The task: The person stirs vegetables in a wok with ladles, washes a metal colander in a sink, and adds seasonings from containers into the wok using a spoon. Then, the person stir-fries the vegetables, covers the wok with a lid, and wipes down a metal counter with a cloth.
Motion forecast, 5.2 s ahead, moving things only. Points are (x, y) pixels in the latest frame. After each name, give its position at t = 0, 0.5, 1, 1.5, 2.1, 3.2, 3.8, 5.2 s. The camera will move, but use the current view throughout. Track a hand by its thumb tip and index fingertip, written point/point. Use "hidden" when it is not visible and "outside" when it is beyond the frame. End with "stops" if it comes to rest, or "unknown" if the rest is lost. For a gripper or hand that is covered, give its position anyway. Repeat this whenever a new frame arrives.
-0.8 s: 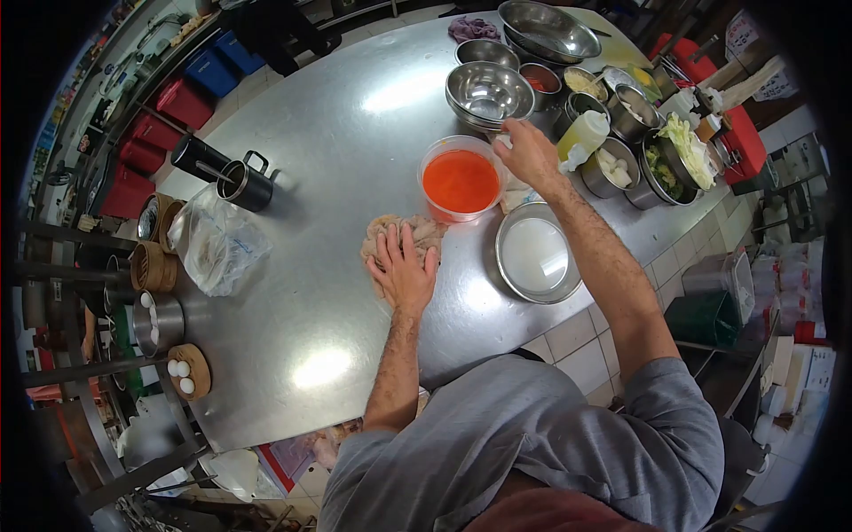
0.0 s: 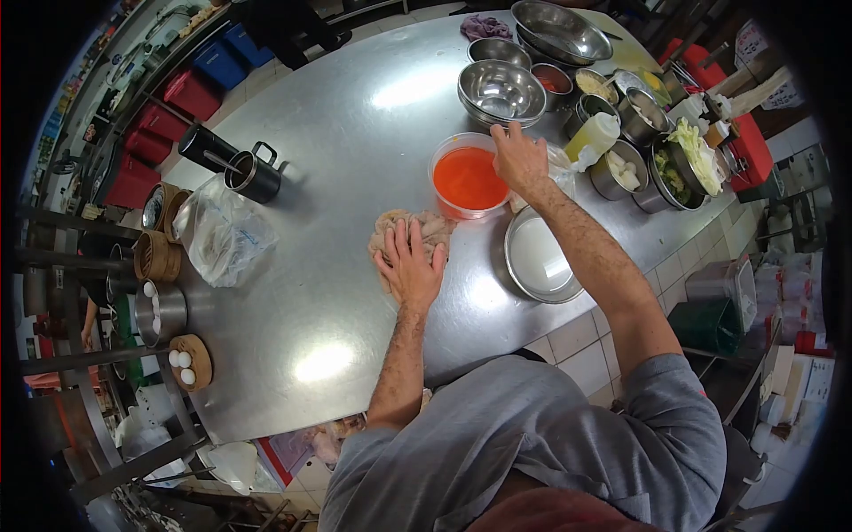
brown wiping cloth: hidden (421, 250) (445, 284) (451, 289) (469, 289) (653, 227) (643, 234) (643, 234)
plastic tub of orange sauce: (470, 178) (470, 178) (470, 178) (468, 174) (361, 133) (357, 128) stops
right hand: (505, 154)/(500, 134) (443, 248)/(454, 239) (469, 296)/(471, 283) (469, 311)/(464, 294) (471, 336)/(462, 307) (643, 228)/(637, 223) (679, 351)/(680, 346) (746, 317)/(744, 317)

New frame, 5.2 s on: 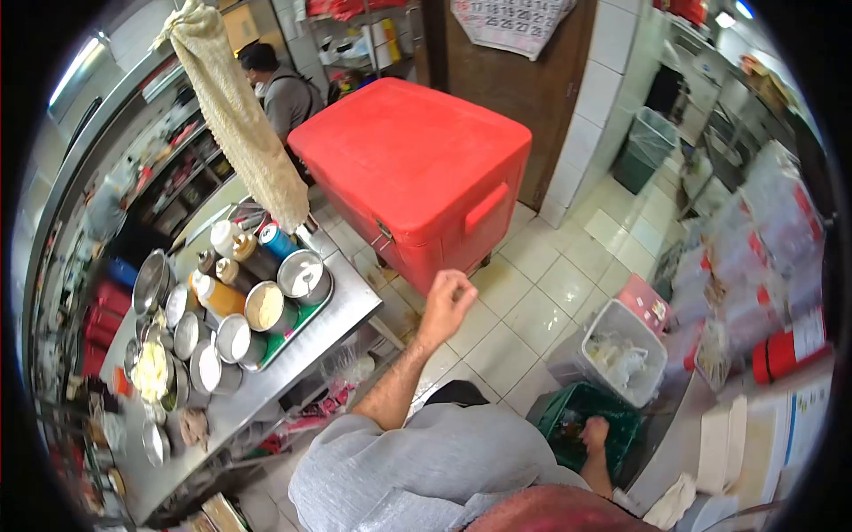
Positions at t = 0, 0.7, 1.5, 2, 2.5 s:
left hand: (473, 293)/(467, 290) (469, 121)/(460, 119) (457, 112)/(439, 123) (413, 82)/(399, 93) (396, 90)/(394, 97)
right hand: (588, 420)/(584, 422) (601, 304)/(604, 307) (533, 136)/(531, 136) (499, 124)/(496, 126) (447, 109)/(445, 111)

